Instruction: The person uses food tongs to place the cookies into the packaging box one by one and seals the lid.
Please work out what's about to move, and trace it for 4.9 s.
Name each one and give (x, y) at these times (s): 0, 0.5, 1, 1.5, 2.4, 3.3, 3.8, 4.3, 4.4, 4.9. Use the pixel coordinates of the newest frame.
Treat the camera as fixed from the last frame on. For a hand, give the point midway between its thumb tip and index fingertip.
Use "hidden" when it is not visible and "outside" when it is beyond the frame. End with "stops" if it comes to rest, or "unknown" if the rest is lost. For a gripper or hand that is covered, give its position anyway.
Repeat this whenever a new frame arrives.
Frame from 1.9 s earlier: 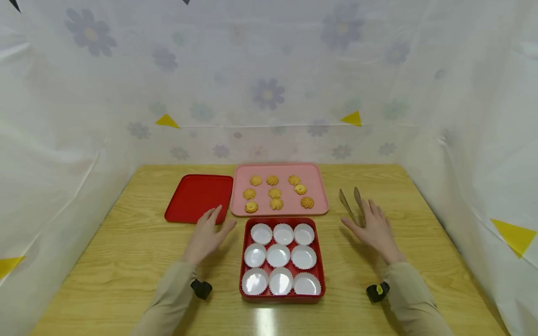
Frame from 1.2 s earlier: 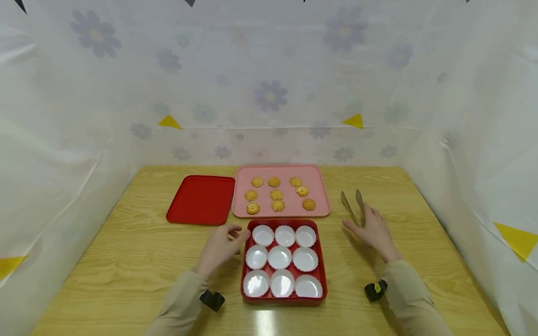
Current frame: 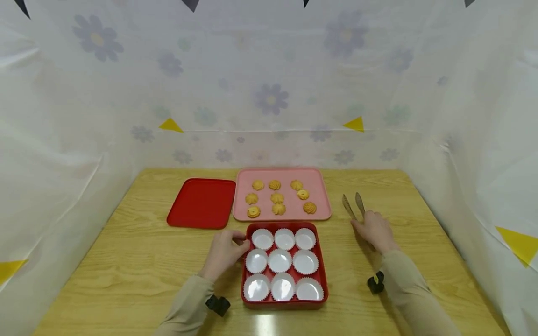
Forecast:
metal food tongs: (358, 214) (354, 209) (338, 210) (330, 212) (324, 211) (323, 211) (320, 207) (310, 210) (304, 212) (291, 228)
golden ridged cookie: (309, 207) (309, 207) (309, 207) (309, 207) (309, 207) (311, 206) (307, 200) (292, 203) (287, 207) (271, 226)
right hand: (360, 225) (358, 219) (345, 220) (337, 223) (330, 223) (331, 223) (327, 217) (314, 218) (311, 221) (298, 234)

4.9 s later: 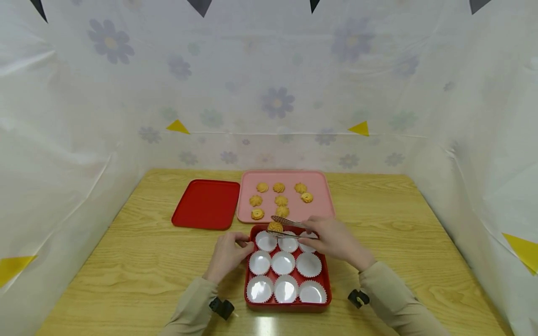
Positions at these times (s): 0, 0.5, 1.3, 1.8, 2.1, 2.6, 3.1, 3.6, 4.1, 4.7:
metal food tongs: (294, 231) (287, 236) (284, 237) (289, 238) (297, 234) (319, 215) (326, 209) (323, 204) (321, 202) (318, 201)
golden ridged cookie: (275, 228) (269, 237) (267, 243) stops
right hand: (302, 237) (294, 241) (291, 241) (297, 243) (302, 243) (323, 226) (332, 220) (331, 216) (327, 213) (325, 212)

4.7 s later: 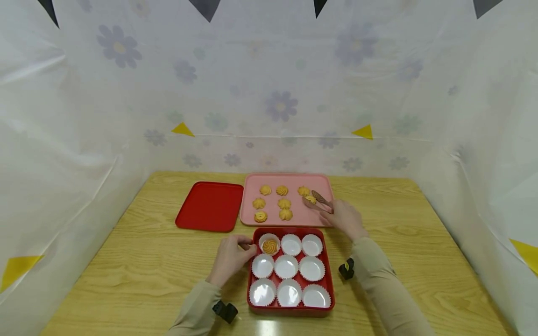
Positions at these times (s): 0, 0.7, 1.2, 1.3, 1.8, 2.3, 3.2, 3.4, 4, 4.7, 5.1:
metal food tongs: (321, 203) (321, 203) (321, 204) (321, 204) (321, 204) (321, 202) (321, 200) (323, 202) (327, 218) (317, 239) (313, 241)
yellow swirl cookie: (310, 200) (310, 200) (310, 200) (310, 200) (310, 200) (310, 199) (308, 197) (307, 197) (305, 212) (295, 239) (292, 241)
right hand: (329, 215) (328, 215) (329, 216) (329, 216) (329, 216) (328, 211) (330, 210) (330, 212) (335, 228) (324, 244) (323, 247)

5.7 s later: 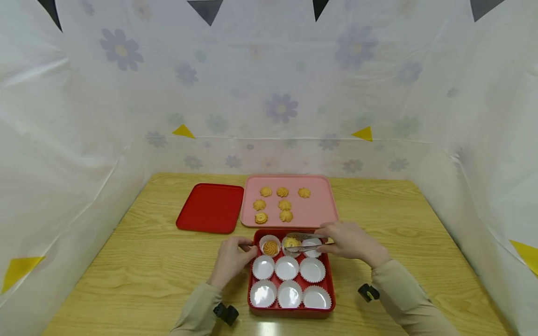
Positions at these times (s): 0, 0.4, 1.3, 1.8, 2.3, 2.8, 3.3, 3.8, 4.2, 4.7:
metal food tongs: (310, 242) (311, 242) (324, 210) (320, 203) (317, 197) (314, 195) (313, 194) (313, 194) (316, 194) (321, 197)
right hand: (320, 249) (321, 249) (330, 221) (329, 213) (324, 205) (320, 202) (320, 201) (321, 202) (324, 203) (329, 209)

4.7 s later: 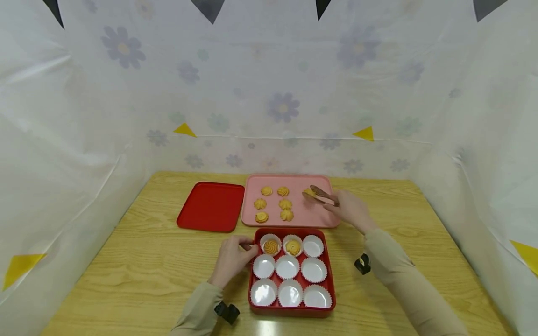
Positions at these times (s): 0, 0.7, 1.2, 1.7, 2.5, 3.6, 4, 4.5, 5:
metal food tongs: (322, 197) (333, 210) (337, 221) (334, 235) (328, 238) (326, 239) stops
golden flower-shaped cookie: (309, 192) (315, 205) (314, 218) (314, 238) (313, 244) (310, 245) stops
right hand: (330, 209) (343, 221) (344, 227) (342, 238) (338, 241) stops

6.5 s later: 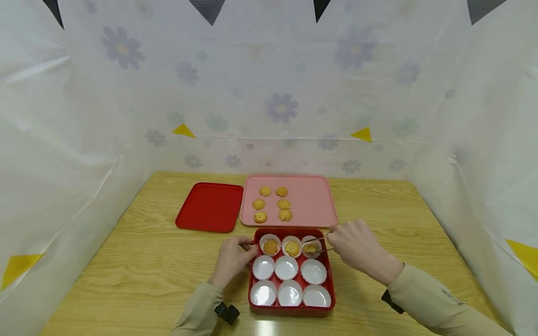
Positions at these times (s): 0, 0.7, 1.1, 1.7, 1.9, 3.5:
metal food tongs: (324, 245) (327, 230) (319, 221) (310, 216) (306, 216) hidden
right hand: (345, 241) (334, 235) (324, 229) (316, 224) (313, 222) unknown

